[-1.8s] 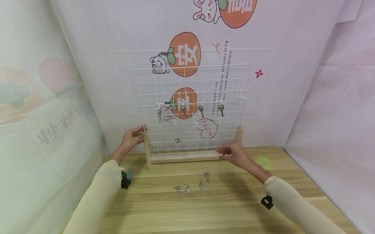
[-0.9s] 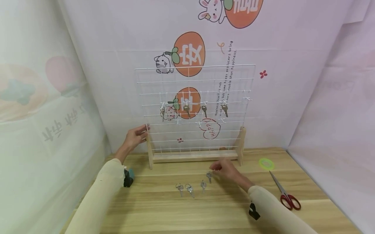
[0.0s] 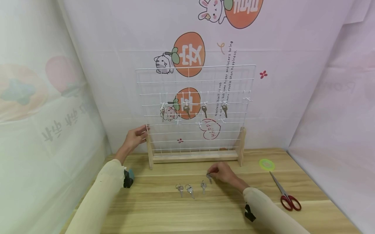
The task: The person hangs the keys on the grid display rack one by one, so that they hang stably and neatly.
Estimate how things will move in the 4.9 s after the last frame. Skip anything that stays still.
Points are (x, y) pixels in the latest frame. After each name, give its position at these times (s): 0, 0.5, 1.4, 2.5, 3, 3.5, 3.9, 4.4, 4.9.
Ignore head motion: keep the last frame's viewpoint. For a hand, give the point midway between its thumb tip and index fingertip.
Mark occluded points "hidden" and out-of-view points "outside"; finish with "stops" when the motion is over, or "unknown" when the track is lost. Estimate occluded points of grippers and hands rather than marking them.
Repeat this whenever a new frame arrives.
silver key with ring: (210, 177) (209, 177) (216, 167) (240, 124) (248, 108) (251, 108) (248, 107) stops
right hand: (214, 174) (212, 172) (221, 161) (245, 120) (254, 104) (258, 100) (258, 100) (253, 106) (244, 119)

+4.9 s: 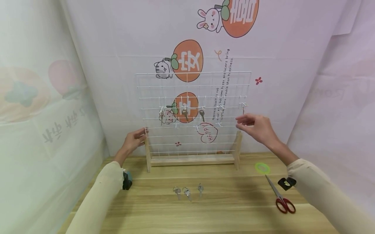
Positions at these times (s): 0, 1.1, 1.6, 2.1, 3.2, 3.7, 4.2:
silver key with ring: (178, 192) (178, 192) (178, 192) (178, 192) (177, 191) (177, 186) (177, 175)
right hand: (240, 123) (214, 155) (203, 165) (189, 176) (177, 186) (180, 179) (181, 168)

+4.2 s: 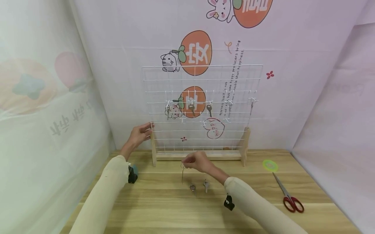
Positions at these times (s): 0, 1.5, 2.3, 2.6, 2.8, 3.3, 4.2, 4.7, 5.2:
silver key with ring: (183, 172) (183, 129) stops
right hand: (187, 164) (187, 124) (188, 126) (189, 132) (190, 136) (193, 148) (196, 173) (194, 183) (194, 184)

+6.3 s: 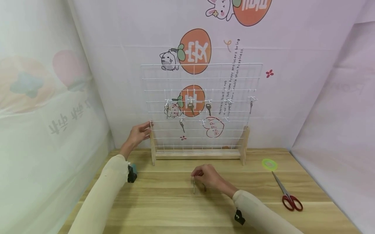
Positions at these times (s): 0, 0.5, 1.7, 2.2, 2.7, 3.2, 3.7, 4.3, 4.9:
silver key with ring: (194, 184) (197, 175) (204, 140) (205, 129) (204, 128) stops
right hand: (197, 177) (201, 170) (208, 134) (210, 123) (211, 124) (212, 132) (216, 146) (216, 161) (214, 177)

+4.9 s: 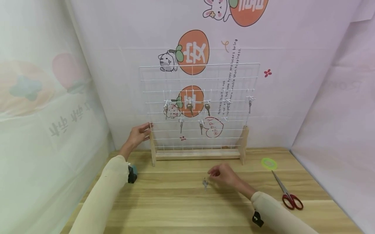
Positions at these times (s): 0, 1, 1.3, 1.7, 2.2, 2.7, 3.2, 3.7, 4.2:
silver key with ring: (205, 184) (205, 183) (205, 184) (206, 183) (213, 172) (219, 160) (227, 140) (228, 128) (227, 126)
right hand: (213, 176) (209, 180) (208, 180) (210, 177) (217, 168) (225, 154) (233, 136) (234, 122) (232, 121)

